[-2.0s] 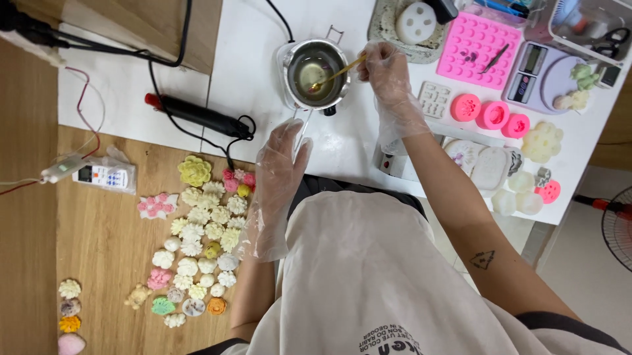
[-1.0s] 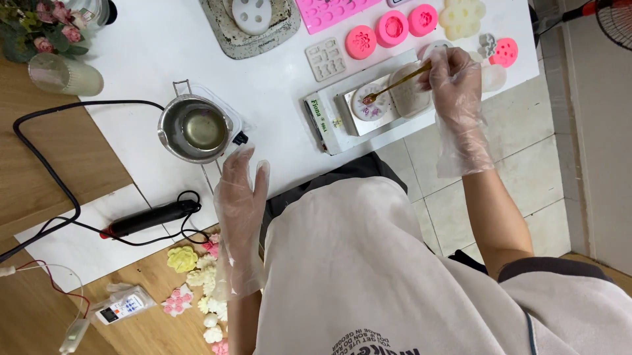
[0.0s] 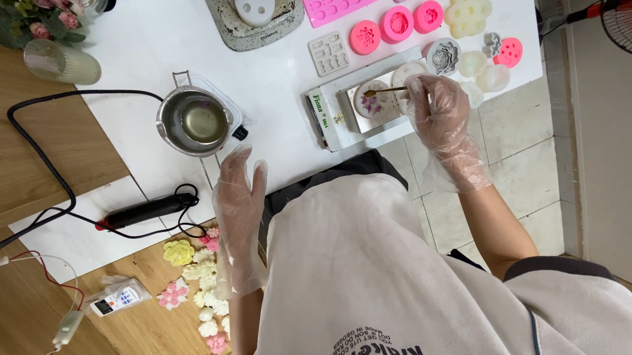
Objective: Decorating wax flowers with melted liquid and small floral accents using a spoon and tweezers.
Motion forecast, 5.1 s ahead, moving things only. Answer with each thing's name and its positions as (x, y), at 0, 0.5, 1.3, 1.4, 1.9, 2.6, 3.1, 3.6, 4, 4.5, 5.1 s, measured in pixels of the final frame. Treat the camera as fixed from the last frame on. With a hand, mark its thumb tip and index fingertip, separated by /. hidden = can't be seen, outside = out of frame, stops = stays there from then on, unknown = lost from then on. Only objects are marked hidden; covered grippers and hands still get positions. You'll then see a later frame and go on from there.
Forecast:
small gold spoon: (389, 90) (389, 95) (276, 90) (220, 94) (187, 99) (199, 94) (201, 92) (198, 96) (212, 98) (207, 104) (207, 104)
left hand: (261, 165)/(248, 150) (260, 165)/(248, 150) (246, 173)/(232, 160) (239, 178)/(223, 166) (220, 191)/(201, 181) (227, 188)/(209, 177) stops
right hand: (411, 82)/(413, 82) (415, 84)/(416, 86) (314, 55)/(310, 67) (244, 69)/(244, 73) (203, 91)/(195, 86) (203, 76)/(204, 74) (206, 70)/(211, 73) (200, 73)/(204, 76) (216, 69)/(223, 75) (213, 74)/(219, 83) (212, 73)/(220, 82)

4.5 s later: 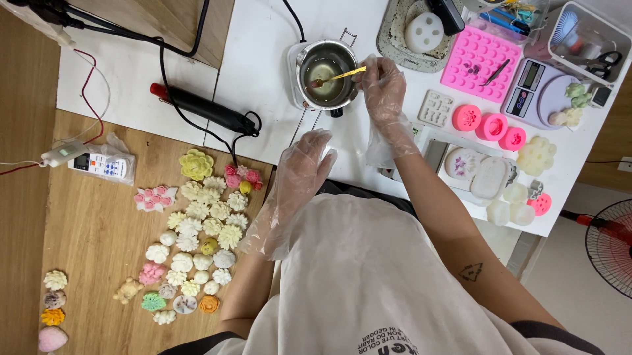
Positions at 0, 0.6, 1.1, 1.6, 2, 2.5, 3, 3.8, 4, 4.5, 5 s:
small gold spoon: (341, 76) (339, 75) (381, 81) (538, 167) (540, 169) (565, 160) (553, 161) (546, 168) stops
left hand: (333, 154)/(329, 134) (332, 151)/(328, 133) (345, 159)/(343, 141) (403, 167)/(407, 150) (432, 173)/(438, 158) (434, 174)/(443, 158) (435, 177)/(444, 160) (439, 176)/(451, 160) stops
right hand: (370, 58)/(363, 67) (368, 57)/(361, 67) (418, 74)/(407, 80) (566, 176)/(549, 177) (553, 172)/(537, 174) (564, 164)/(552, 163) (527, 173)/(537, 171) (515, 180)/(526, 179) (521, 179)/(532, 179) (519, 178)/(531, 182) (515, 184)/(529, 179)

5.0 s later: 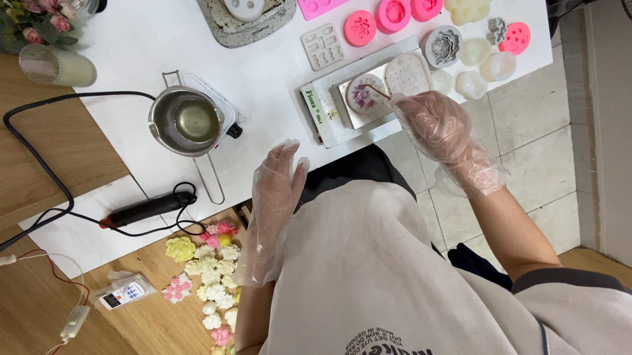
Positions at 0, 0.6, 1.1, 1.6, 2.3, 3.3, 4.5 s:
small gold spoon: (377, 92) (374, 96) (409, 80) (433, 75) (284, 51) (193, 129) (193, 129)
left hand: (304, 161)/(296, 143) (310, 160)/(302, 142) (310, 153)/(303, 134) (368, 136)/(354, 72) (365, 141)/(336, 107) (351, 147)/(326, 116) (382, 140)/(336, 134)
right hand: (398, 107)/(398, 99) (396, 116)/(397, 110) (444, 79)/(441, 83) (487, 57)/(475, 68) (325, 7)/(322, 23) outside outside

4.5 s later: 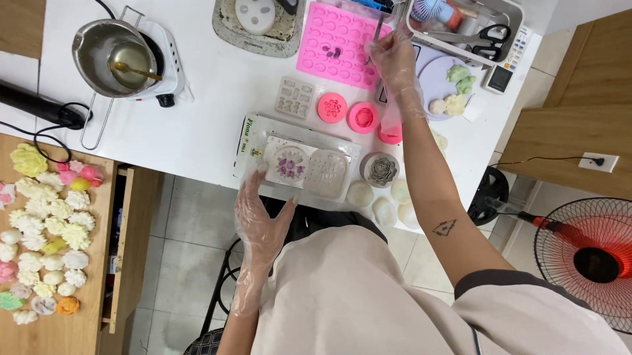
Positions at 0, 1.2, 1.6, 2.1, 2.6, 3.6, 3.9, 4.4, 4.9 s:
metal tweezers: (377, 32) (352, 80) (349, 79) (351, 79) (365, 64) (354, 193) (357, 224) (342, 217) (338, 199)
purple dried flower: (337, 52) (337, 52) (337, 52) (342, 56) (349, 50) (319, 166) (317, 191) (302, 187) (303, 171)
left hand: (293, 199)/(256, 170) (286, 192)/(251, 167) (285, 192)/(253, 166) (285, 191)/(252, 166) (285, 192)/(252, 166) (275, 192)/(256, 149) (271, 191)/(256, 150) (267, 189)/(252, 148) (268, 187)/(252, 145)
right hand: (371, 44)/(381, 48) (349, 77)/(352, 71) (349, 75)/(347, 69) (347, 79)/(349, 69) (364, 68)/(369, 68) (348, 194)/(355, 190) (349, 224)/(363, 218) (338, 216)/(341, 210) (330, 194)/(330, 196)

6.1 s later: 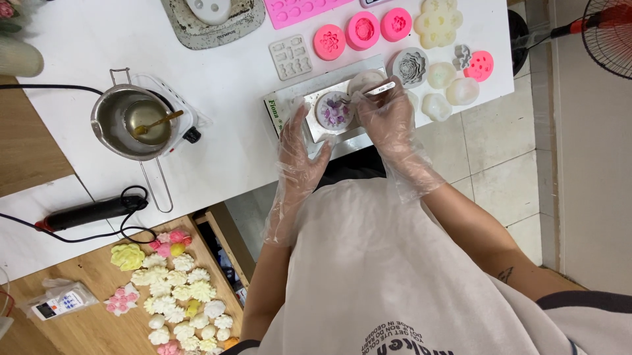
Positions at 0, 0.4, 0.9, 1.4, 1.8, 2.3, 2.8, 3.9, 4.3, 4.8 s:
metal tweezers: (371, 93) (361, 102) (355, 94) (348, 97) (348, 83) (343, 91) (338, 92) (347, 91) (352, 84) (342, 84)
right hand: (361, 101)/(372, 91) (350, 111)/(361, 101) (347, 103)/(352, 93) (337, 107)/(345, 98) (339, 98)/(346, 88) (340, 107)/(341, 94) (332, 105)/(334, 92) (342, 107)/(344, 94) (355, 103)/(353, 86) (337, 100)/(342, 87)

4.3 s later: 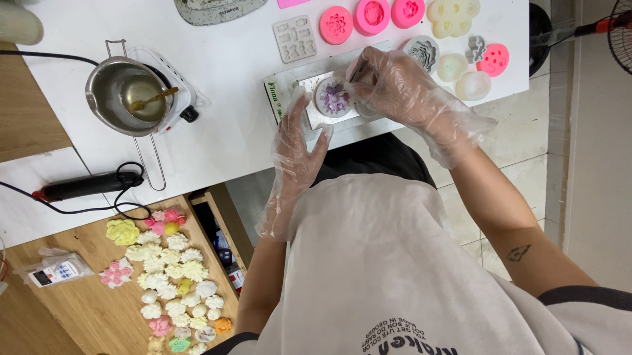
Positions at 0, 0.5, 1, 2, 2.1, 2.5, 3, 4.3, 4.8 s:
metal tweezers: (357, 71) (348, 71) (367, 60) (351, 71) (352, 70) (348, 73) outside outside outside
right hand: (360, 91)/(359, 73) (341, 87)/(347, 75) (357, 76)/(364, 64) (346, 90)/(351, 77) (344, 87)/(350, 76) (344, 92)/(351, 75) outside outside outside

